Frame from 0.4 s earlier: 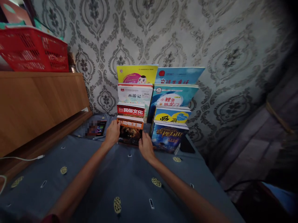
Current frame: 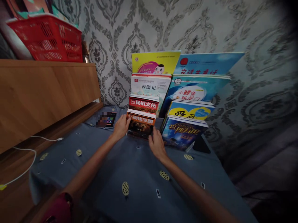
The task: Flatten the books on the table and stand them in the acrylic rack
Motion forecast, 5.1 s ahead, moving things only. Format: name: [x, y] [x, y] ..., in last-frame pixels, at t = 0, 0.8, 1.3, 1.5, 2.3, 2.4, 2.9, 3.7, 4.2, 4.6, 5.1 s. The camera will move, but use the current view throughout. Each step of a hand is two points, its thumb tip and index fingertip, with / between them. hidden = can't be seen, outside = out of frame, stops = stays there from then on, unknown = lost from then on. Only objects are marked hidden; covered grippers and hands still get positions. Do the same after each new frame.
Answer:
book with red title band and black back cover: [106, 120] [107, 118] [106, 135] [111, 146] [138, 176] [138, 176] [139, 176] [141, 178] [140, 176] [138, 179] [141, 179]
left hand: [130, 118]/[130, 120] [104, 124]/[98, 121] [104, 139]/[102, 136] [100, 139]/[99, 141] [122, 168]/[125, 162] [121, 164]/[124, 159] [118, 163]/[125, 156] [130, 170]/[134, 163] [119, 161]/[125, 155] [104, 182]/[115, 178] [111, 194]/[124, 190]
right hand: [150, 135]/[152, 124] [146, 165]/[142, 154] [146, 164]/[142, 156] [145, 163]/[141, 157] [136, 174]/[129, 166] [130, 177]/[125, 168] [123, 172]/[123, 159] [153, 178]/[151, 164] [153, 178]/[151, 164] [153, 178]/[150, 163] [154, 176]/[150, 164]

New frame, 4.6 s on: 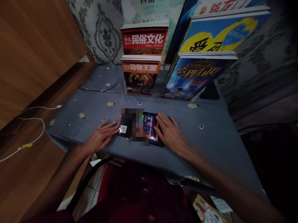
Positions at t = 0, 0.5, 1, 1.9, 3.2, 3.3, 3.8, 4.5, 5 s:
book with red title band and black back cover: [141, 128] [141, 126] [142, 126] [143, 126] [143, 122] [143, 122] [152, 123] [149, 125] [150, 125]
left hand: [111, 135]/[120, 131] [118, 141]/[129, 137] [149, 149]/[161, 146] [152, 136]/[157, 125] [146, 116]/[136, 125] [148, 111]/[137, 122] [138, 105]/[140, 113] [135, 112]/[139, 105] [137, 112]/[139, 106]
right hand: [155, 127]/[153, 116] [157, 125]/[153, 116] [163, 121]/[156, 113] [167, 135]/[157, 126] [169, 127]/[163, 116] [169, 124]/[165, 116] [172, 104]/[172, 111] [139, 118]/[133, 112] [158, 114]/[152, 108]

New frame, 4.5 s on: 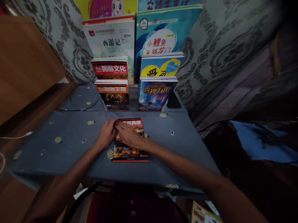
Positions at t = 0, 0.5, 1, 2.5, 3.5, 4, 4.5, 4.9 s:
book with red title band and black back cover: [130, 139] [130, 139] [130, 139] [131, 138] [124, 132] [123, 132] [123, 130] [121, 134]
left hand: [115, 127]/[119, 121] [117, 127]/[119, 121] [118, 127]/[120, 124] [138, 163]/[151, 162] [137, 142]/[134, 138] [130, 138]/[132, 137] [132, 136]/[130, 134] [118, 134]/[115, 129]
right hand: [119, 133]/[113, 128] [136, 127]/[130, 122] [142, 124]/[136, 119] [143, 121]/[136, 117] [145, 119]/[138, 119] [145, 119]/[139, 120] [141, 127]/[140, 134] [138, 125]/[135, 126]

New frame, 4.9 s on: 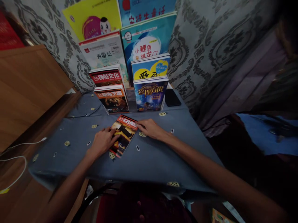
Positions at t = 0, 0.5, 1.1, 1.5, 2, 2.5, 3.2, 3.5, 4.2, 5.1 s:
left hand: [118, 135]/[116, 131] [129, 153]/[131, 144] [129, 151]/[131, 145] [118, 133]/[121, 128] [117, 124]/[119, 119] [117, 124]/[120, 119] [125, 124]/[128, 119] [129, 124]/[132, 118] [129, 124]/[133, 120] [127, 142]/[132, 135]
right hand: [136, 126]/[134, 127] [134, 123]/[129, 119] [129, 136]/[127, 126] [128, 146]/[126, 131] [118, 133]/[118, 123] [118, 132]/[119, 121] [127, 129]/[130, 119] [127, 129]/[130, 118] [128, 134]/[129, 122] [131, 151]/[128, 136]

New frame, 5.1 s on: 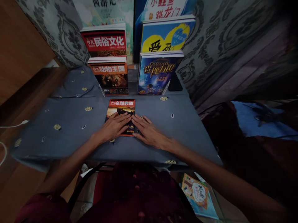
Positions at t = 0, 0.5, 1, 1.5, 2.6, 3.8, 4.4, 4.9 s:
book with red title band and black back cover: [120, 117] [119, 117] [119, 118] [122, 119] [121, 119] [125, 123] [124, 125] [125, 126]
left hand: [128, 126]/[133, 119] [126, 142]/[132, 133] [118, 136]/[122, 127] [113, 129]/[117, 121] [112, 114]/[113, 107] [109, 133]/[119, 131] [109, 119]/[115, 114] [121, 113]/[126, 110]
right hand: [132, 134]/[129, 119] [135, 151]/[127, 134] [133, 144]/[126, 136] [111, 112]/[107, 108] [129, 122]/[127, 112] [140, 121]/[133, 122] [127, 126]/[121, 123] [128, 126]/[121, 121]

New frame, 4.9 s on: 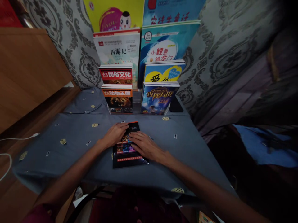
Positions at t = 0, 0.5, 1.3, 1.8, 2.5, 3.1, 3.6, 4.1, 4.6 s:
book with red title band and black back cover: [128, 144] [128, 144] [128, 144] [128, 143] [128, 145] [125, 138] stops
left hand: [125, 130]/[130, 128] [132, 128]/[137, 125] [132, 128]/[137, 124] [136, 129]/[140, 125] [136, 133]/[141, 130] [133, 128]/[138, 125] [134, 134]/[140, 131] [135, 140]/[141, 136] [136, 147]/[143, 143]
right hand: [131, 145]/[125, 139] [138, 131]/[134, 124] [138, 133]/[133, 126] [138, 141]/[134, 130] [139, 147]/[135, 136] [139, 159]/[134, 139] [138, 156]/[133, 138] [137, 155]/[135, 145] [138, 155]/[137, 151]

